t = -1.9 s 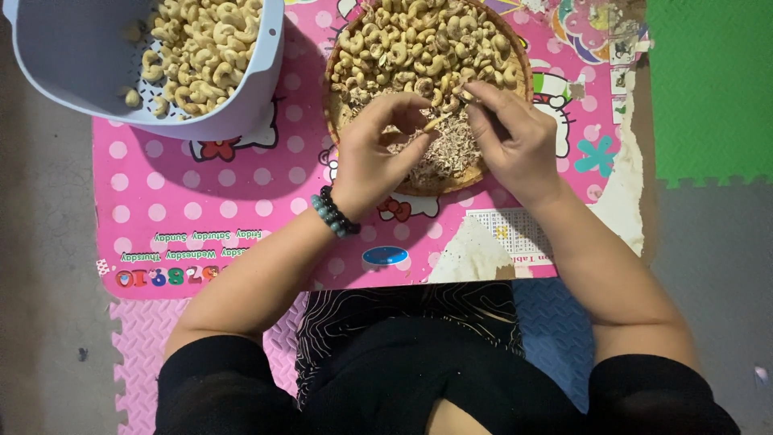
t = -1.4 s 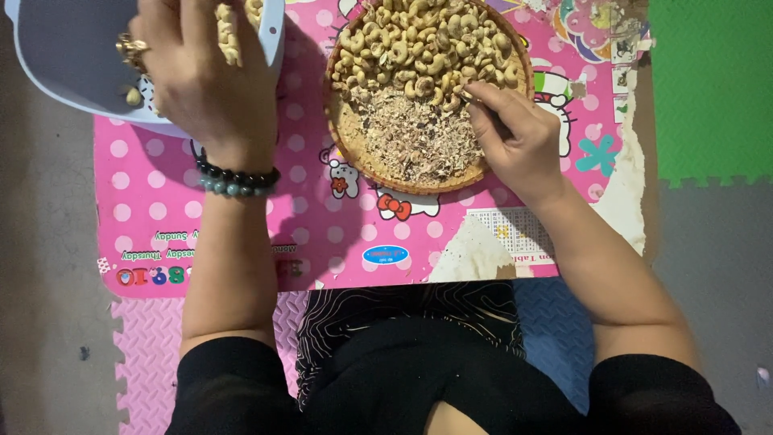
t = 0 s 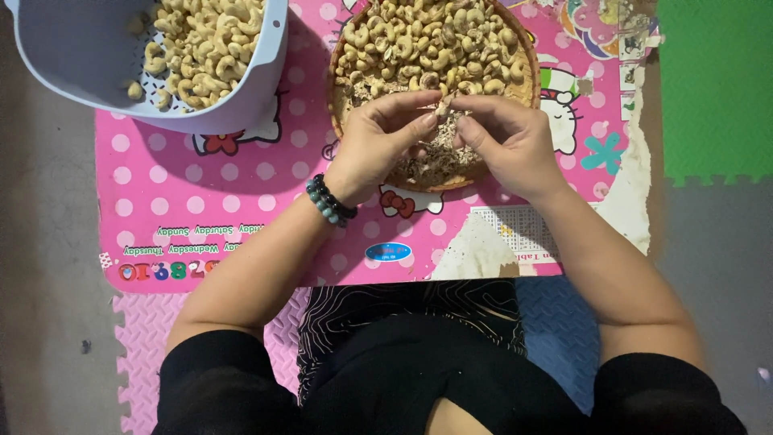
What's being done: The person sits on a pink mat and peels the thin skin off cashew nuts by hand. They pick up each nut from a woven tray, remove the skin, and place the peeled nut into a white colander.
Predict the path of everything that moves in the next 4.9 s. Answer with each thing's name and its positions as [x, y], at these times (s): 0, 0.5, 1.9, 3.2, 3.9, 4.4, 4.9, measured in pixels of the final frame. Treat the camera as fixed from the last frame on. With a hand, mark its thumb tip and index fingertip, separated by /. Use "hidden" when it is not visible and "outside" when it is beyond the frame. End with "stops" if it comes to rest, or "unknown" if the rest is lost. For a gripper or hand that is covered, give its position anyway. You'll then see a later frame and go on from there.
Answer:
cashew nut: [442, 108] [440, 111] [438, 110] [441, 122] stops
small metal peeling knife: [459, 114] [457, 117] [460, 106] [456, 128] [457, 130] [457, 129] [451, 122]
left hand: [435, 116]/[435, 91] [441, 119]/[438, 100] [430, 111]/[434, 103] [435, 119]/[440, 107] [434, 118]/[441, 108] stops

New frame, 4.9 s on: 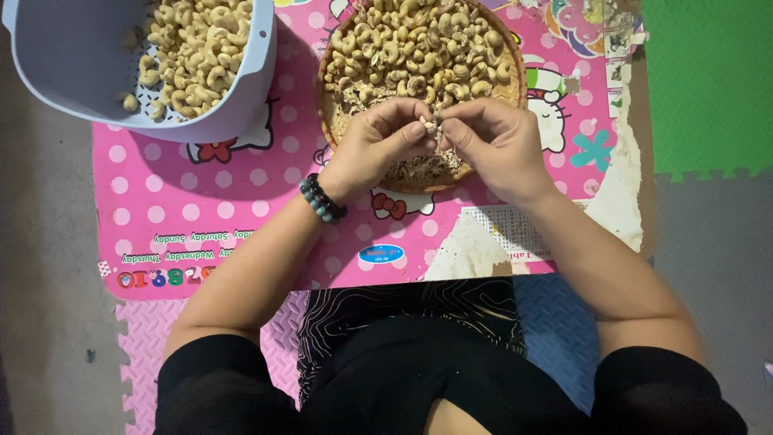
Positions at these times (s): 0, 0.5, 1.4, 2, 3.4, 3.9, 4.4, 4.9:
left hand: [424, 125]/[432, 116] [422, 116]/[423, 102] [428, 130]/[419, 118] [429, 127]/[418, 117] [427, 125]/[418, 121] [430, 131]/[428, 126] [426, 127]/[419, 120] [428, 131]/[426, 125]

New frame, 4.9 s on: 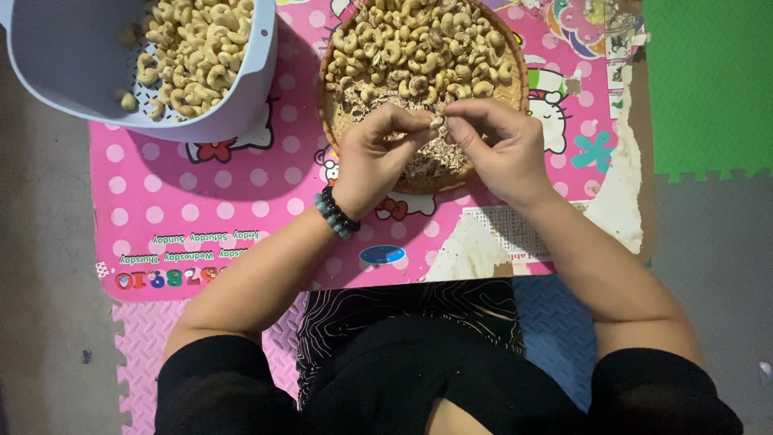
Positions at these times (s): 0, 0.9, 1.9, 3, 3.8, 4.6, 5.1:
left hand: [430, 132]/[428, 126] [431, 122]/[429, 88] [425, 114]/[423, 115] [432, 124]/[430, 109] [426, 119]/[432, 107] [426, 118]/[424, 101] [431, 124]/[427, 108]
right hand: [448, 118]/[442, 110] [455, 118]/[448, 99] [447, 124]/[442, 102] [440, 124]/[434, 115] [463, 107]/[452, 97] [444, 126]/[438, 104] [446, 130]/[436, 117]

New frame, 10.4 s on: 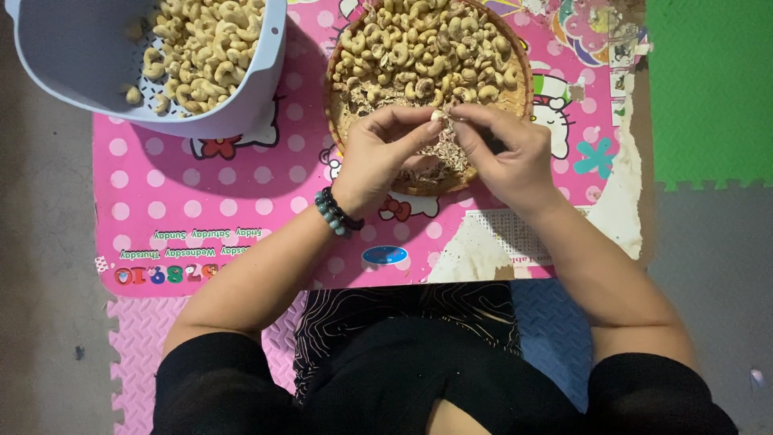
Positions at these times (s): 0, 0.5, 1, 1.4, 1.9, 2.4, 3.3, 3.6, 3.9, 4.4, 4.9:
small metal peeling knife: [458, 120] [450, 125] [457, 116] [452, 120] [459, 119] [452, 122] [452, 120] [451, 122] [450, 125] [449, 123] [477, 126]
left hand: [440, 123]/[434, 111] [439, 127]/[431, 119] [431, 117]/[439, 117] [435, 121]/[436, 115] [438, 126]/[440, 121] [433, 122]/[440, 126] [435, 119]/[438, 99] [433, 118]/[435, 101] [437, 122]/[437, 107] [433, 120]/[434, 103] [447, 132]/[449, 114]
right hand: [456, 126]/[450, 112] [459, 130]/[446, 115] [456, 119]/[448, 105] [453, 125]/[445, 109] [454, 120]/[446, 112] [451, 124]/[445, 114] [449, 126]/[444, 113] [450, 126]/[443, 114] [456, 126]/[442, 116] [450, 128]/[442, 115] [482, 126]/[470, 115]

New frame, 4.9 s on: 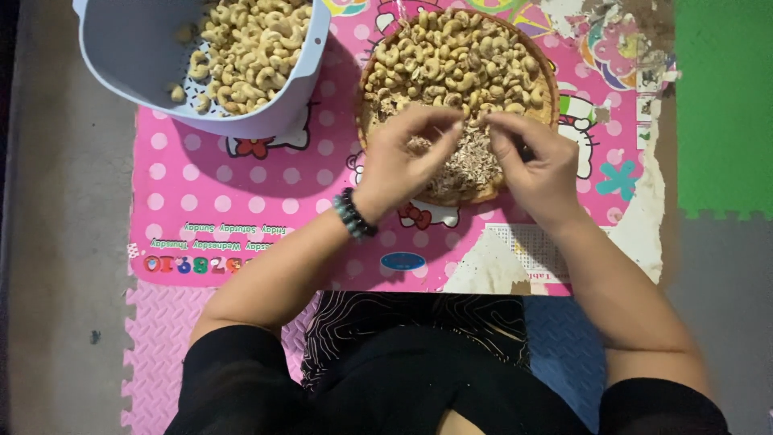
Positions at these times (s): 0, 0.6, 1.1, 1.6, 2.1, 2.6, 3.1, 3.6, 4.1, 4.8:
cashew nut: hidden hidden hidden [405, 92] [450, 100] [452, 103] [453, 103] [454, 109] [452, 103] [453, 101]
small metal peeling knife: [490, 126] [484, 99] [446, 131] [439, 108] [469, 108] [467, 112] [467, 112] [465, 117] [467, 112] [468, 111]
left hand: [460, 131]/[462, 113] [225, 12]/outside [384, 88]/[386, 79] [400, 100]/[403, 81] [444, 108]/[454, 85] [446, 112]/[456, 95] [455, 119]/[456, 91] [457, 124]/[447, 96] [464, 117]/[450, 94] [450, 118]/[454, 92]
right hand: [496, 126]/[484, 115] [486, 107]/[480, 90] [450, 137]/[440, 125] [442, 117]/[433, 99] [470, 118]/[464, 96] [469, 121]/[464, 102] [468, 122]/[463, 103] [468, 118]/[455, 108] [469, 113]/[457, 101] [469, 120]/[466, 102]

